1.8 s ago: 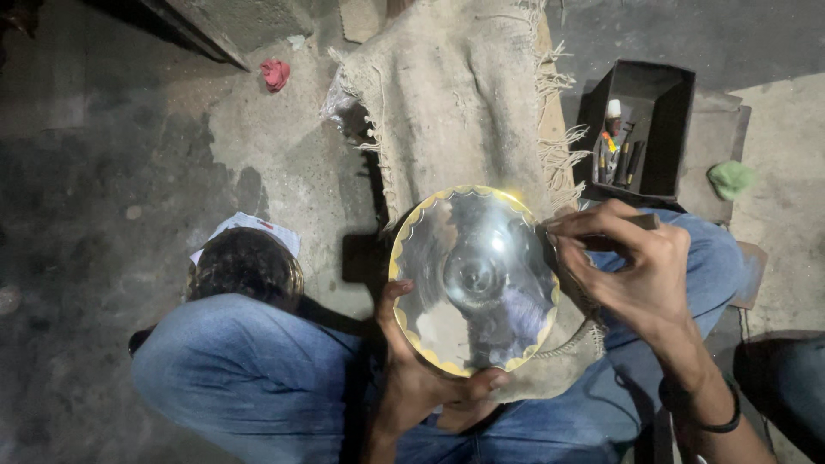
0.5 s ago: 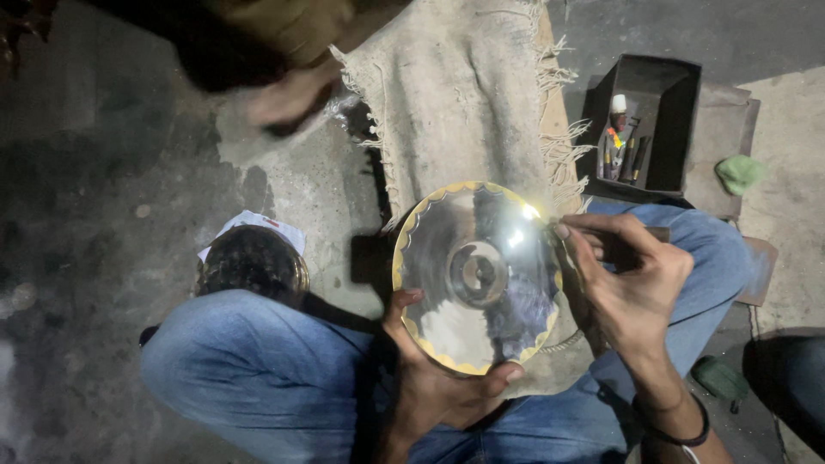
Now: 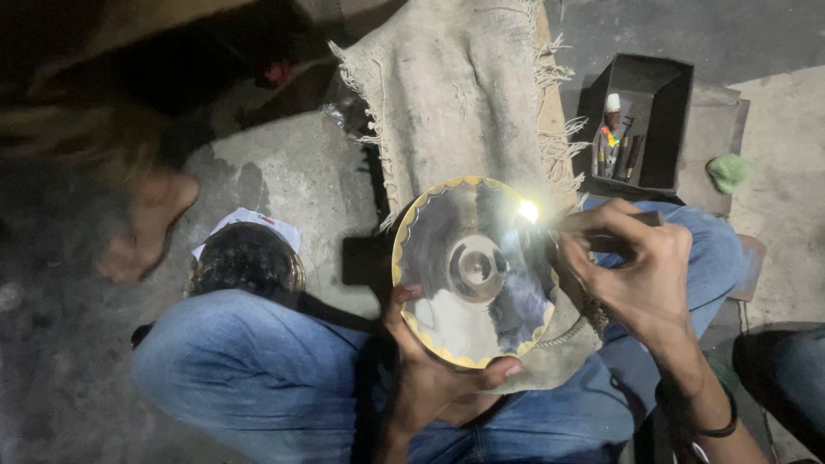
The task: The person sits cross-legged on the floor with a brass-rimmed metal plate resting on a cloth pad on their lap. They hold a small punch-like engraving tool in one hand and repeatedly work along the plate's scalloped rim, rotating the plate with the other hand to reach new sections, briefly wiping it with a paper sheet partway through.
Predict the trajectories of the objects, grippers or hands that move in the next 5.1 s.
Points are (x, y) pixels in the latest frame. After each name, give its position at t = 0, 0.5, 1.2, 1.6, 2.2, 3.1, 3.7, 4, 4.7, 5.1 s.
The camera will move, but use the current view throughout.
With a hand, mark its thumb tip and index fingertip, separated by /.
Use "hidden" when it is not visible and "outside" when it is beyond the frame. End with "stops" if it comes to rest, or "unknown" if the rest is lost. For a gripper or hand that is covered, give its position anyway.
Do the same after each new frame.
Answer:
left hand: (513, 368)/(408, 287) (511, 364)/(408, 285) (515, 357)/(411, 293) (518, 361)/(412, 292) (517, 359)/(414, 294) (492, 382)/(414, 300) (502, 383)/(421, 324) (509, 382)/(427, 326) (509, 382)/(421, 316) (509, 381)/(422, 317)
right hand: (568, 238)/(567, 222) (572, 240)/(570, 225) (563, 225)/(569, 212) (561, 227)/(566, 214) (568, 243)/(559, 227) (568, 229)/(577, 214) (566, 220)/(575, 198) (567, 218)/(583, 211) (560, 223)/(588, 241) (563, 222)/(599, 242)

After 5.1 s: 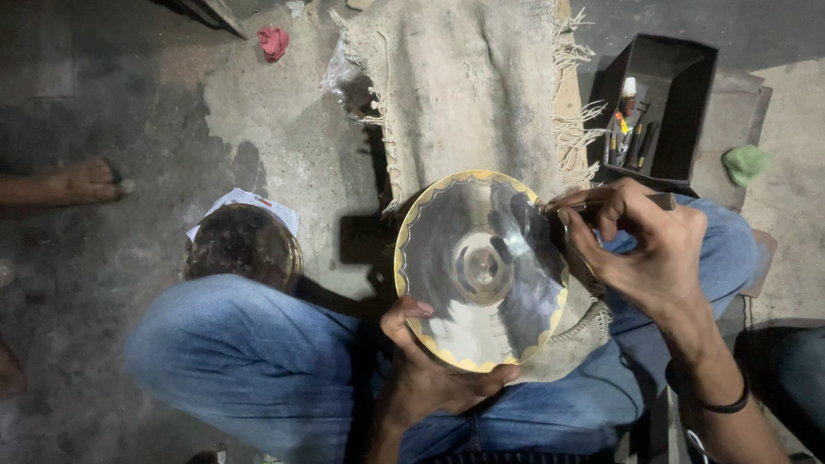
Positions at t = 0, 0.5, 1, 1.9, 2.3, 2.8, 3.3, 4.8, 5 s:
small engraving tool: (606, 204) (611, 204) (622, 208) (615, 217) (611, 215) (623, 218) (611, 226) (623, 208) (617, 213)
left hand: (509, 372)/(422, 306) (510, 372)/(424, 307) (514, 369)/(423, 309) (518, 369)/(423, 303) (515, 369)/(421, 300) (521, 367)/(431, 317) (521, 360)/(432, 315) (513, 372)/(473, 348) (515, 388)/(471, 322)
right hand: (572, 212)/(610, 234) (576, 226)/(618, 244) (589, 225)/(611, 238) (573, 221)/(618, 248) (579, 232)/(619, 251) (589, 224)/(615, 240) (571, 224)/(596, 244) (595, 218)/(600, 217) (582, 219)/(586, 212)

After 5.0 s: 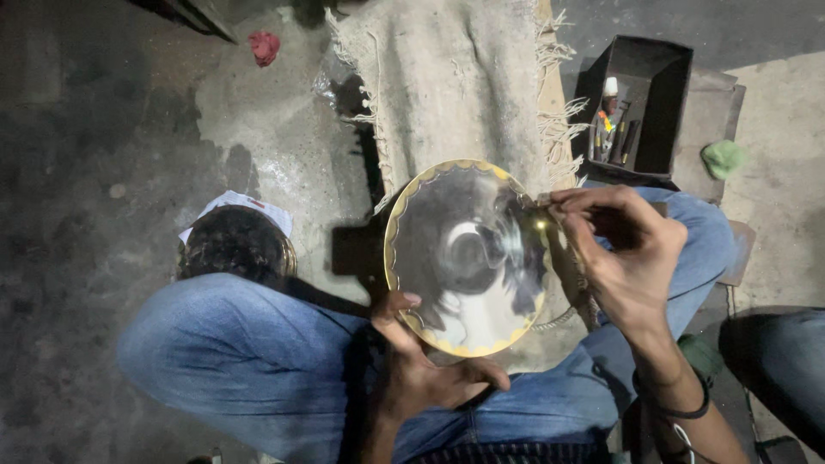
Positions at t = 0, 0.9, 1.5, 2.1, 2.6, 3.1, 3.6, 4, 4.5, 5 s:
brass-rimmed metal plate: (467, 258) (480, 264) (478, 264) (478, 264) (468, 261) (476, 268) stops
left hand: (507, 378)/(463, 315) (511, 372)/(405, 275) (510, 369)/(403, 272) (512, 364)/(401, 274) (520, 362)/(414, 289) (485, 363)/(405, 271) (507, 374)/(409, 264) (509, 379)/(409, 247) (515, 376)/(415, 250) (513, 372)/(414, 251)
right hand: (567, 211)/(570, 205) (564, 208)/(570, 198) (565, 206)/(565, 196) (566, 223)/(563, 215) (563, 216)/(567, 203) (559, 217)/(564, 206) (572, 209)/(580, 197) (556, 208)/(561, 182) (558, 210)/(555, 195) (565, 222)/(561, 215)

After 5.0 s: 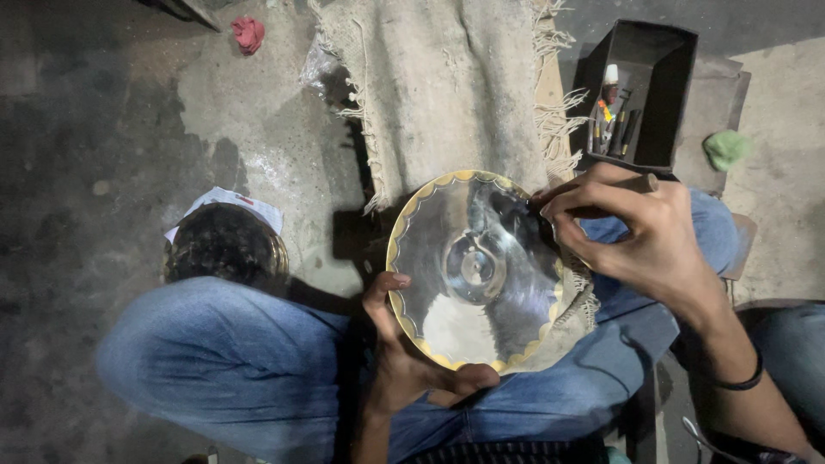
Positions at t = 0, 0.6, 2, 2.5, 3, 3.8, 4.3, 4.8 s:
brass-rimmed metal plate: (474, 269) (471, 267) (465, 264) (463, 261) stops
small engraving tool: (594, 192) (605, 199) (599, 190) (591, 207) (591, 206) (609, 198) (593, 221) (596, 221)
left hand: (507, 377)/(404, 250) (518, 373)/(401, 251) (505, 372)/(405, 288) (505, 366)/(407, 295) (506, 369)/(406, 295) (511, 362)/(413, 302) stops
right hand: (562, 218)/(557, 212) (562, 203)/(568, 185) (565, 206)/(560, 182) (553, 210)/(561, 197) (553, 209)/(555, 197) (567, 209)/(576, 187) (558, 217)/(579, 194) (560, 218)/(575, 212)

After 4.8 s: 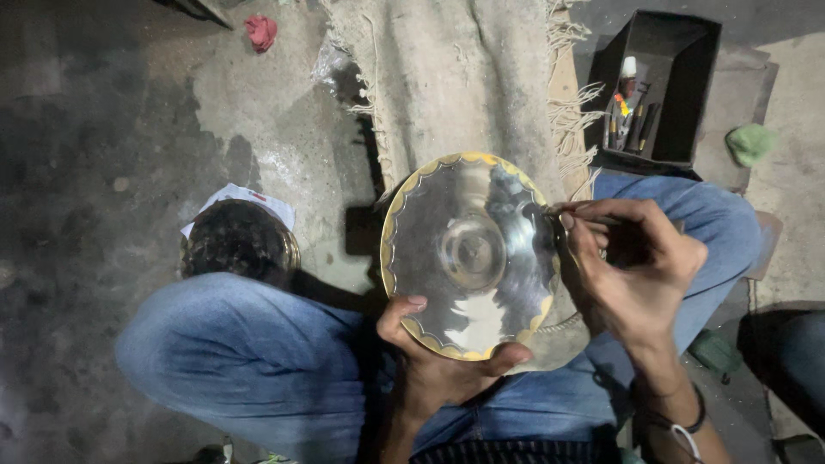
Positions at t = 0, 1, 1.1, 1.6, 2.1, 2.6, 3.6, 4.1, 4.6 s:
small engraving tool: (611, 218) (617, 205) (614, 205) (607, 206) (607, 196) (607, 185) (611, 209) stops
left hand: (524, 357)/(424, 300) (506, 365)/(416, 322) (503, 371)/(390, 296) (510, 378)/(416, 307) (519, 376)/(413, 290) (517, 370)/(412, 287) (520, 367)/(419, 295) stops
right hand: (574, 214)/(589, 208) (587, 214)/(603, 189) (586, 210)/(604, 184) (574, 208)/(586, 193) (568, 193)/(577, 187) (569, 207)/(573, 195) (573, 208)/(589, 192) (577, 211)/(580, 202) (576, 222)/(576, 213)

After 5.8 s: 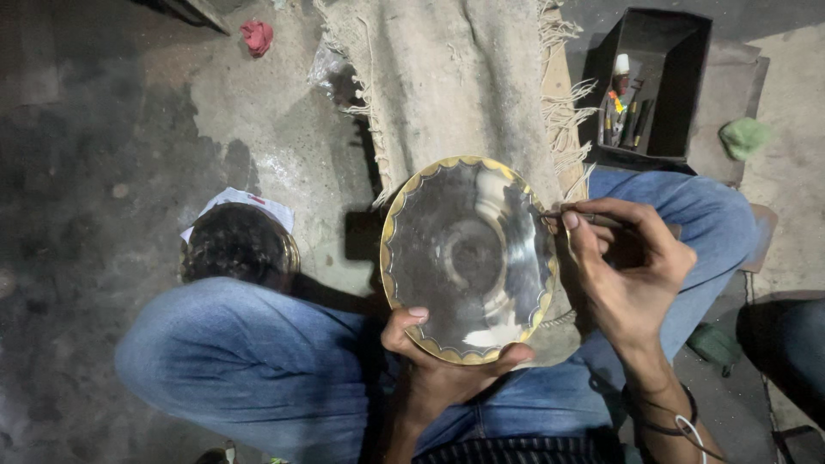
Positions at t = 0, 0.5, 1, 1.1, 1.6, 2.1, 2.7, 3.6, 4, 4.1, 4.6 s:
brass-rimmed metal plate: (469, 259) (468, 257) (463, 255) (459, 255) (461, 253) (457, 252) (461, 247) (461, 243) (459, 243) (457, 243) (453, 250)
small engraving tool: (607, 222) (608, 220) (629, 206) (621, 213) (605, 223) (604, 226) (622, 217) (602, 245) (608, 240) (609, 238) (604, 261)
left hand: (529, 358)/(430, 308) (531, 356)/(429, 307) (530, 351)/(431, 315) (529, 347)/(450, 320) (529, 348)/(446, 322) (524, 346)/(443, 312) (523, 343)/(491, 328) (514, 332)/(517, 325) (509, 329)/(515, 321) (515, 323)/(503, 314) (520, 316)/(451, 325)
right hand: (573, 216)/(585, 201) (571, 225)/(575, 212) (580, 214)/(587, 203) (578, 215)/(587, 207) (575, 215)/(584, 206) (568, 226)/(572, 214) (580, 219)/(586, 205) (565, 234)/(570, 227) (566, 250)/(571, 236) stops

